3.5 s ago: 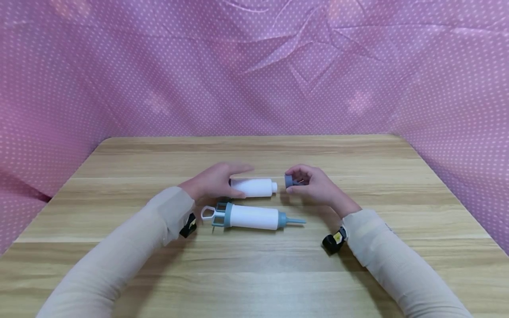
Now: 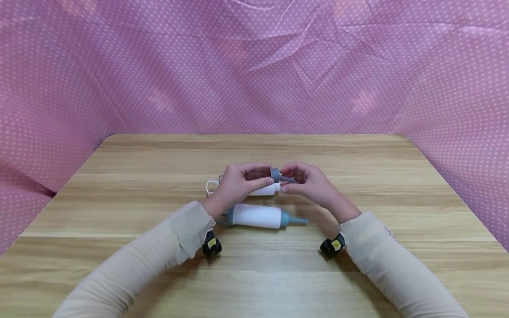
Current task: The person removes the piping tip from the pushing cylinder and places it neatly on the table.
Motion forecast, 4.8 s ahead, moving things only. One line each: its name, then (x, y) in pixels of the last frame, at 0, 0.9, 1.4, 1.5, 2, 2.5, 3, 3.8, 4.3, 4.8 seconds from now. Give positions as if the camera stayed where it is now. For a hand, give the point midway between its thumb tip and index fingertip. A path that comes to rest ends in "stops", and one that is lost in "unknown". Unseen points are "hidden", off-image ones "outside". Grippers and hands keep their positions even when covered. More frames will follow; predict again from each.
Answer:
gray piping tip: (285, 178) (279, 177) (279, 177) (279, 177) (277, 177) (271, 178) stops

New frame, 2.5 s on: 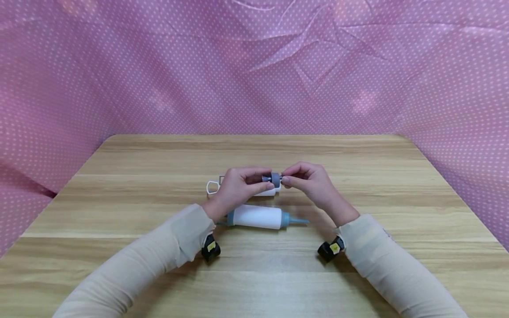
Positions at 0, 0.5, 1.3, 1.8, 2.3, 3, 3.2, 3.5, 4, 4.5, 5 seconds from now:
gray coupler ring: (276, 179) (275, 178) (273, 175) (274, 176) (277, 174) (280, 174) (284, 173) (290, 173) (304, 174) (314, 174) (327, 175)
gray piping tip: (272, 178) (269, 178) (269, 175) (270, 175) (272, 175) (275, 174) (276, 173) (275, 173) (280, 175) (292, 172) (304, 174)
left hand: (269, 178) (268, 176) (267, 173) (268, 174) (271, 175) (274, 174) (274, 174) (272, 174) (277, 175) (286, 172) (297, 177)
right hand: (279, 176) (277, 175) (277, 173) (274, 175) (272, 176) (276, 175) (280, 173) (286, 172) (300, 173) (310, 173) (322, 173)

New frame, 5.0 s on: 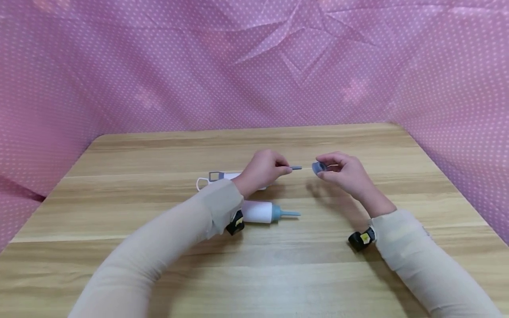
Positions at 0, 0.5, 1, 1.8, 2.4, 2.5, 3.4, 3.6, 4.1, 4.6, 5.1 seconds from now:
gray coupler ring: (318, 168) (325, 170) (327, 174) stops
gray piping tip: (294, 168) (305, 173) (308, 175) (310, 180) (309, 180) (309, 180) (310, 180) (307, 180) (307, 180) hidden hidden
left hand: (287, 171) (298, 176) (299, 177) (300, 182) (298, 180) (298, 180) (299, 175) (296, 168) (266, 163) (257, 200) (254, 210)
right hand: (313, 166) (319, 169) (321, 172) (323, 174) (322, 175) (322, 175) (323, 171) (324, 164) (305, 159) (290, 169) (290, 177)

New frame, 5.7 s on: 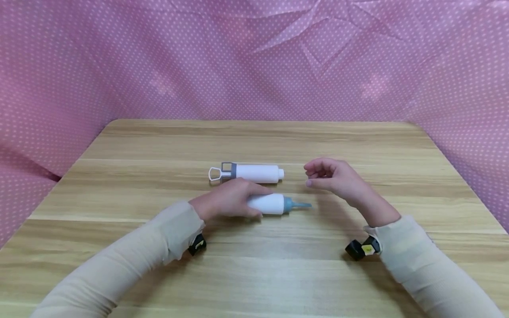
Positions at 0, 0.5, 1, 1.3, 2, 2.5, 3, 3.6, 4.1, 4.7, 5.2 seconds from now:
teal piping tip with coupler ring: (293, 205) (292, 206) (297, 200) (292, 194) (292, 194) (295, 194) (294, 194) (295, 192) (295, 196) (295, 201) (290, 201)
right hand: (302, 176) (299, 181) (293, 183) (289, 185) (285, 190) (285, 192) (284, 193) (286, 190) (285, 194) (283, 200) (285, 195)

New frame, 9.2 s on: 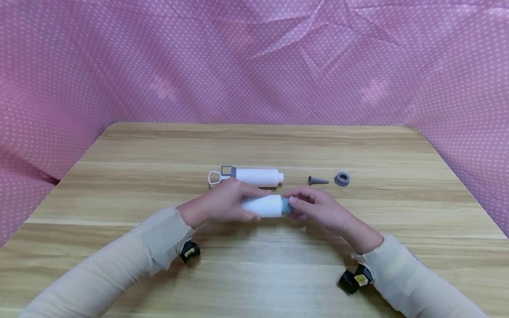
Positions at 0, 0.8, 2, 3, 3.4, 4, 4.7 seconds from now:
teal piping tip with coupler ring: (288, 206) (288, 207) (290, 207) (294, 207) (298, 204) stops
right hand: (283, 200) (283, 204) (281, 207) (287, 206) (290, 204) stops

